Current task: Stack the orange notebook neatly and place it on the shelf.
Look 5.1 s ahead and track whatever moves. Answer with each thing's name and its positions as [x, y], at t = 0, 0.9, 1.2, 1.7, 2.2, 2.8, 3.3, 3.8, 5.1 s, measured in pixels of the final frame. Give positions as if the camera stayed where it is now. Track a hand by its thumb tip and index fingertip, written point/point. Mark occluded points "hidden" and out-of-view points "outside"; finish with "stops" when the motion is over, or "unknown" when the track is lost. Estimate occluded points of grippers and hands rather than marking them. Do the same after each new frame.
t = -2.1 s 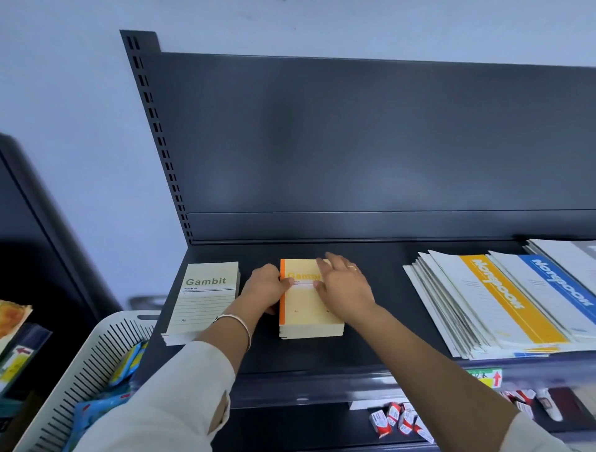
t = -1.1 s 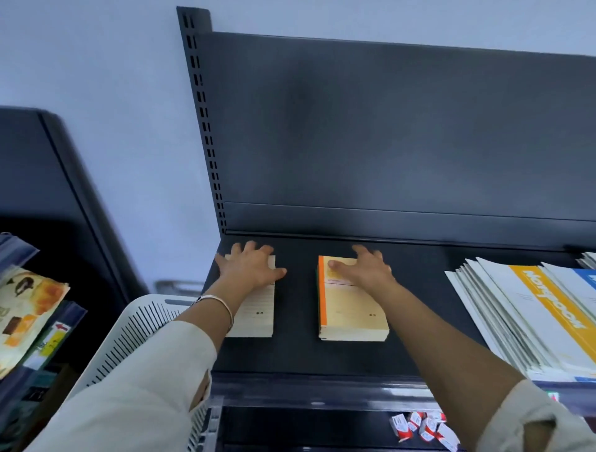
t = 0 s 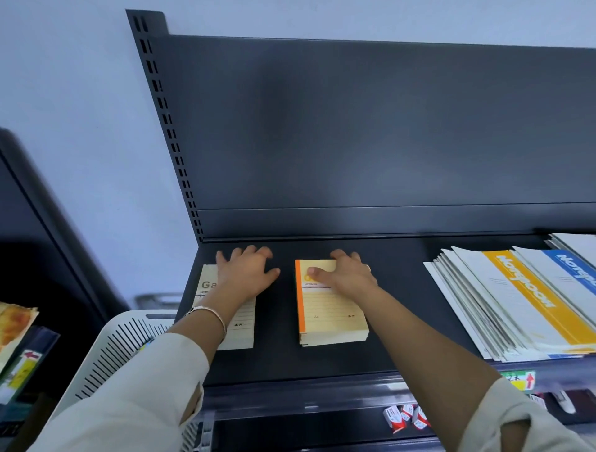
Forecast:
orange-striped notebook stack: [510, 301] [510, 301] [523, 304] [509, 300] [517, 277] [532, 271] [547, 278] [550, 270] [531, 272]
left hand: [278, 266]/[270, 252] [468, 271]/[458, 263] [485, 284]/[462, 266] [498, 274]/[456, 281] [512, 259]/[477, 246] [558, 267]/[486, 229] outside/[489, 213] [576, 246]/[491, 203] [486, 193]/[504, 205]
right hand: [309, 268]/[331, 253] [507, 274]/[502, 254] [541, 285]/[530, 266] [527, 302]/[514, 281] [534, 261]/[534, 242] [566, 264]/[534, 241] [563, 258]/[531, 239] [563, 252]/[548, 229] [569, 198]/[563, 216]

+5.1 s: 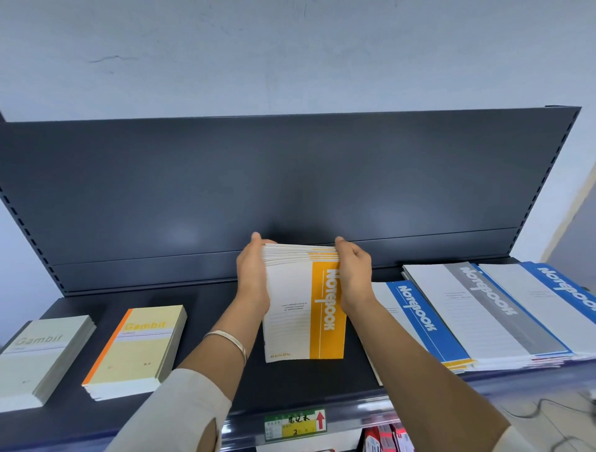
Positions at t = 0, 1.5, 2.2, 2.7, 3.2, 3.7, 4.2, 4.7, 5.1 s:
orange-striped notebook stack: [304, 306] [302, 303] [305, 300] [259, 329] [257, 331] [257, 331] [257, 331] [248, 336] [244, 339]
left hand: [263, 235]/[279, 245] [293, 322]/[276, 291] [275, 340]/[270, 301] [229, 339]/[235, 342] [229, 337]/[226, 344] [233, 328]/[239, 320] [234, 329]/[238, 318] [224, 322]/[230, 320] [221, 326]/[226, 322]
right hand: [338, 236]/[331, 252] [308, 307]/[322, 289] [320, 305]/[328, 289] [279, 314]/[283, 324] [276, 318]/[290, 330] [276, 314]/[278, 315] [273, 316]/[288, 297] [274, 322]/[279, 323] [271, 325]/[276, 326]

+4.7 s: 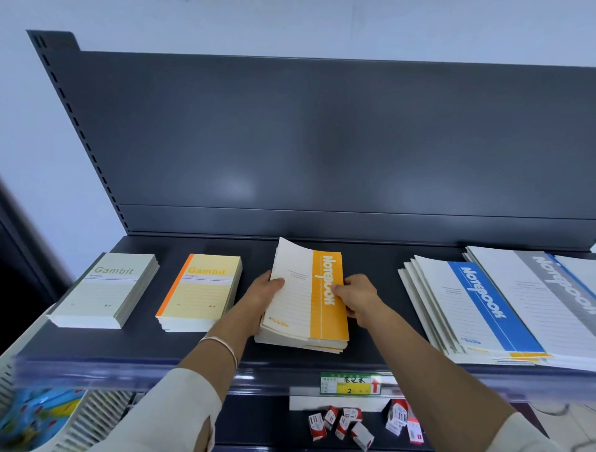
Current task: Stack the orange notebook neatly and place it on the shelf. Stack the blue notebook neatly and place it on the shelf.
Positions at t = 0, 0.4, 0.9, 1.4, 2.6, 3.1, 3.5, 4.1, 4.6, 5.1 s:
orange-striped notebook stack: [305, 295] [303, 297] [302, 299] [299, 298] [300, 298] [291, 296] stops
smaller blue-striped notebook stack: [471, 308] [471, 308] [471, 308] [471, 308] [471, 308] [471, 308] [497, 317] [485, 313] [496, 269] [500, 273]
left hand: [283, 279]/[287, 278] [280, 282]/[282, 279] [282, 292]/[266, 267] [280, 350]/[267, 288] [280, 293]/[273, 271] [353, 263]/[352, 245] [448, 300]/[435, 275] [441, 295]/[403, 291] [459, 270]/[445, 254] [473, 261]/[420, 221]
right hand: [330, 285]/[333, 287] [327, 288]/[331, 290] [307, 257]/[316, 235] [291, 259]/[303, 256] [312, 257]/[315, 239] [397, 255]/[399, 236] [489, 293]/[485, 273] [489, 316]/[479, 299] [492, 270]/[496, 255] [498, 268]/[489, 247]

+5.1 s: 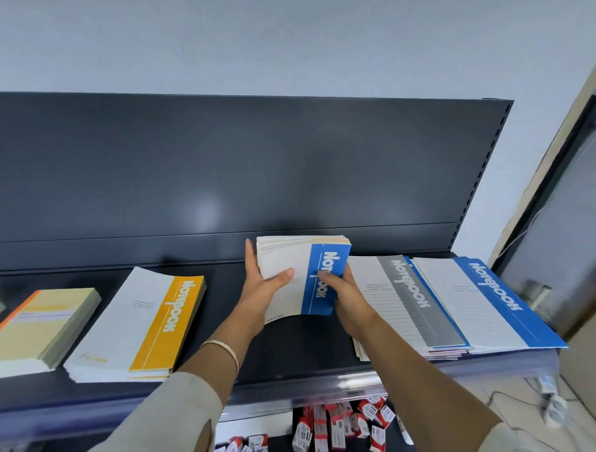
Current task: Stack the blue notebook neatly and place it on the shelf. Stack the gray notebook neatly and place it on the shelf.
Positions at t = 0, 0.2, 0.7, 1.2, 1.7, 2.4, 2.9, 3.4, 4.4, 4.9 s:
smaller blue-striped notebook stack: [301, 279] [300, 275] [297, 273] [267, 317] [264, 320] [261, 321] [246, 322] stops
gray-striped notebook stack: [402, 304] [402, 304] [402, 304] [402, 304] [402, 304] [402, 304] [382, 309] [384, 309] [382, 253] [378, 254]
left hand: [294, 269]/[255, 237] [292, 268]/[267, 245] [274, 282]/[266, 264] [242, 302]/[234, 316] [238, 307]/[227, 311] [284, 285]/[277, 264] [367, 294]/[343, 292] [375, 289]/[358, 291] [376, 237]/[353, 220] [353, 260]/[341, 247]
right hand: [313, 274]/[318, 256] [313, 267]/[320, 255] [321, 270]/[325, 263] [284, 303]/[289, 306] [280, 305]/[293, 302] [325, 290]/[326, 273] [406, 295]/[402, 289] [405, 295]/[404, 279] [417, 240]/[414, 231] [414, 249]/[415, 240]

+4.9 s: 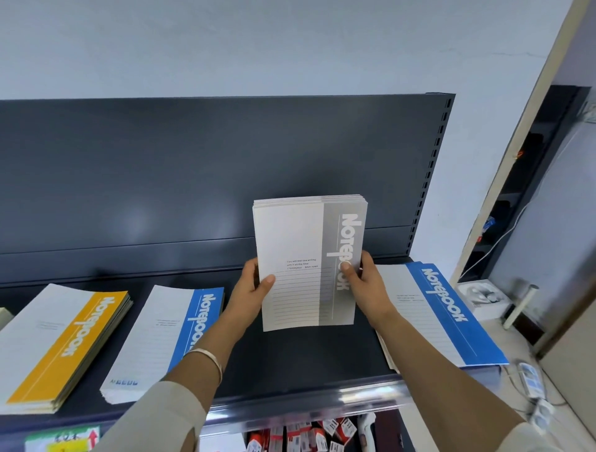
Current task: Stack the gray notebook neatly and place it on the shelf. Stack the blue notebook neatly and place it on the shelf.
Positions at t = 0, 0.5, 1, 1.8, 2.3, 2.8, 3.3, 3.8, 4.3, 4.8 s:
gray-striped notebook stack: [309, 264] [299, 324] [301, 323] [293, 328] stops
large blue-striped notebook stack: [438, 315] [438, 315] [438, 315] [438, 315] [438, 315] [418, 317] [417, 295] [416, 255] [410, 255] [407, 312]
left hand: [274, 272]/[266, 257] [262, 307]/[255, 315] [264, 307]/[256, 318] [260, 311]/[250, 286] [339, 296]/[334, 281] [391, 302]/[369, 295] [392, 282]/[383, 275] [395, 264]/[366, 240] [371, 266]/[362, 257] [365, 301]/[362, 310]
right hand: [341, 259]/[347, 249] [322, 300]/[327, 308] [323, 296]/[334, 283] [291, 315]/[295, 295] [377, 292]/[376, 274] [423, 316]/[419, 292] [431, 275]/[436, 268] [442, 256]/[446, 242] [444, 258]/[442, 253] [430, 295]/[432, 299]

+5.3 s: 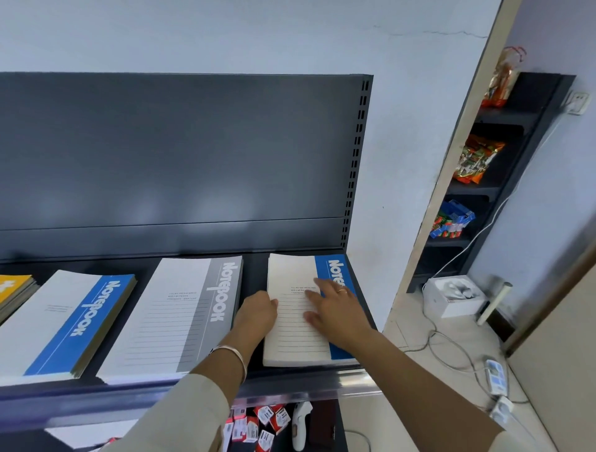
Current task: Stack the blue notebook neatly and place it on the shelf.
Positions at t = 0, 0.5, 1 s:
left hand: [273, 296]/[266, 304] [277, 300]/[266, 295] [263, 304]/[263, 292]
right hand: [305, 308]/[307, 286] [302, 313]/[303, 294] [303, 310]/[304, 298]

